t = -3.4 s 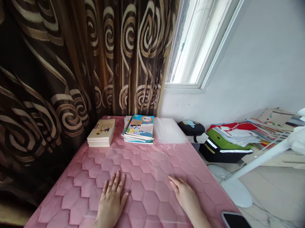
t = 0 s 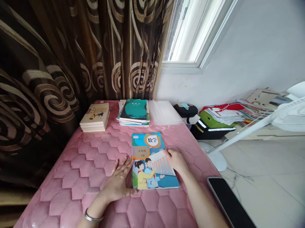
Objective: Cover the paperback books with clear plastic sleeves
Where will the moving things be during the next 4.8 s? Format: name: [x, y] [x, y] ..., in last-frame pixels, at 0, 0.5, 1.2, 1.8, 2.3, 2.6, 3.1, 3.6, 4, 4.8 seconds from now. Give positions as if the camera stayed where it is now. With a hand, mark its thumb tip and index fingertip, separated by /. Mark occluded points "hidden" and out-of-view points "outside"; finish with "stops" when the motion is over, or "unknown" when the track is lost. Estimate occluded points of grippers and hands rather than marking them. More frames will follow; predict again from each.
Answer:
left hand: [134, 193]/[135, 160] [138, 196]/[135, 161] [138, 198]/[135, 162] [136, 196]/[135, 162] [136, 195]/[136, 163] [140, 190]/[137, 162] [149, 179]/[144, 158] [147, 176]/[143, 157] [140, 173]/[140, 159] [95, 167]/[89, 169]
right hand: [164, 150]/[168, 158] [165, 150]/[168, 157] [166, 151]/[167, 157] [166, 151]/[166, 155] [167, 151]/[166, 156] [166, 151]/[166, 156] [166, 151]/[167, 157] [149, 168]/[143, 156] [160, 153]/[162, 144] [161, 150]/[163, 147]

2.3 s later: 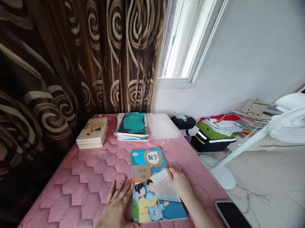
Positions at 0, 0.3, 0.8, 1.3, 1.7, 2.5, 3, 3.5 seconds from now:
clear plastic book sleeve: [130, 179] [130, 179] [130, 179] [130, 179] [130, 179] [129, 184] [130, 188] [132, 190]
blue math textbook with cartoon children: [154, 182] [155, 182] [156, 183] [152, 182] [154, 183] [155, 182] [156, 190] [158, 200]
left hand: outside/[135, 185] [140, 221]/[136, 184] [150, 206]/[143, 179] [148, 202]/[143, 178] [140, 198]/[140, 180] [89, 192]/[83, 194] [91, 188]/[88, 188] [100, 184]/[91, 184]
right hand: [168, 169]/[168, 175] [168, 170]/[168, 176] [168, 170]/[169, 176] [149, 191]/[142, 176] [161, 171]/[163, 161] [162, 169]/[164, 165] [167, 178]/[164, 175] [190, 203]/[175, 196]

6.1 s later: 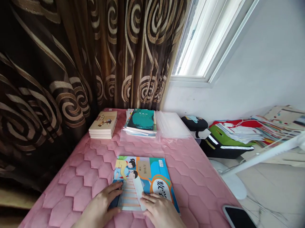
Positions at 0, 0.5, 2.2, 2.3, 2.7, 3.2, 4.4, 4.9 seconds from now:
clear plastic book sleeve: [142, 155] [142, 155] [143, 147] [143, 147] [143, 149] stops
left hand: [116, 209]/[124, 192] [119, 199]/[124, 196] [124, 136]/[123, 138] unknown
right hand: [144, 212]/[137, 202] [150, 200]/[144, 204] [127, 159]/[129, 149] [128, 159]/[128, 149] [124, 167]/[124, 157] [124, 166]/[124, 158] [159, 153]/[166, 145] [162, 152]/[163, 150]

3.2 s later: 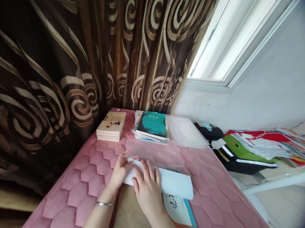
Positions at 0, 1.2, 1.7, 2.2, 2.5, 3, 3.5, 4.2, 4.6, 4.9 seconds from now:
left hand: [134, 161]/[130, 152] [132, 157]/[129, 153] [131, 157]/[129, 154] [131, 156]/[129, 154] [131, 156]/[129, 154] [134, 158]/[128, 159] [132, 156]/[130, 162] stops
right hand: [134, 177]/[134, 166] [174, 165]/[181, 156] [180, 165]/[179, 161] [180, 164]/[179, 165] [180, 165]/[179, 163] [180, 166]/[180, 165] [179, 165]/[180, 167] [177, 166]/[179, 168] [182, 164]/[182, 169] [188, 167]/[190, 170]

